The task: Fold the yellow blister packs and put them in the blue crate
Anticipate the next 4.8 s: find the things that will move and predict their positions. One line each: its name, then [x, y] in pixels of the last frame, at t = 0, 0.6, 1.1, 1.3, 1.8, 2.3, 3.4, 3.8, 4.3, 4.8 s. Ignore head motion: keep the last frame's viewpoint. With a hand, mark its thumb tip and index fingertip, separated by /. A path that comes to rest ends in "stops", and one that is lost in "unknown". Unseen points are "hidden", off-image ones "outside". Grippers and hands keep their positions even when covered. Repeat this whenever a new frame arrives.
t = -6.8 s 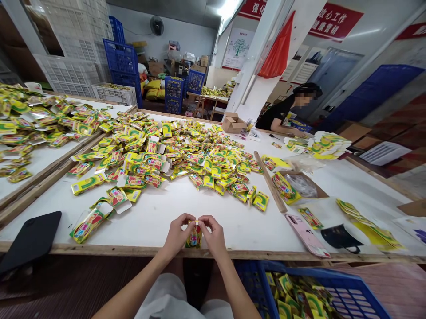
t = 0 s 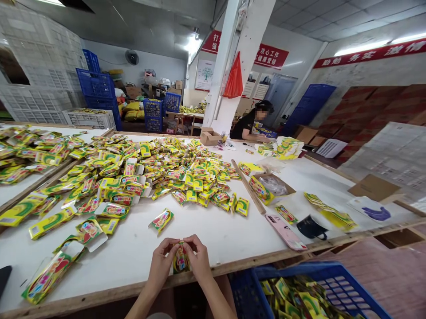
yellow blister pack: [180, 258] [319, 300] hidden hidden hidden hidden hidden hidden hidden hidden
yellow blister pack: [162, 221] [164, 220] [179, 256] [176, 259] [175, 257] [175, 258] hidden hidden hidden hidden
yellow blister pack: [113, 210] [113, 210] [113, 210] [113, 210] [113, 210] [113, 210] [137, 209] [178, 252] [181, 255] [180, 257]
left hand: [179, 245]/[180, 243] [162, 230]/[157, 218] [176, 240]/[173, 227] [174, 245]/[170, 235] [173, 245]/[174, 237] [175, 242]/[177, 240] [137, 212]/[136, 212] [174, 243]/[172, 237] [180, 243]/[180, 240] [180, 239]/[182, 239]
right hand: [184, 244]/[183, 243] [303, 282]/[304, 276] [190, 241]/[189, 235] [186, 244]/[187, 238] [181, 240]/[180, 235] [180, 238]/[179, 240] unknown

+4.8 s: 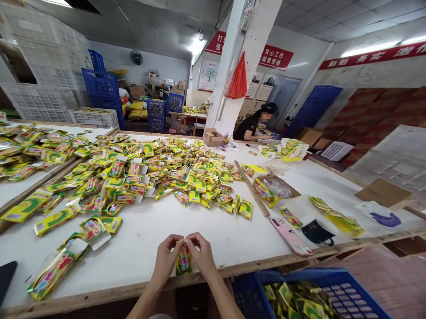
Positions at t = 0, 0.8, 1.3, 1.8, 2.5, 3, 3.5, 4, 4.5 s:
left hand: [183, 240]/[184, 240] [195, 212]/[192, 193] [197, 204]/[195, 185] [198, 207]/[197, 185] [195, 209]/[193, 192] [194, 213]/[191, 194] [184, 232]/[177, 214] [182, 242]/[183, 239] [187, 243]/[186, 239]
right hand: [188, 240]/[186, 241] [203, 214]/[206, 194] [202, 208]/[202, 190] [203, 212]/[204, 192] [197, 221]/[198, 199] [196, 225]/[197, 202] [199, 236]/[201, 216] [197, 240]/[193, 236] [195, 241]/[196, 242]

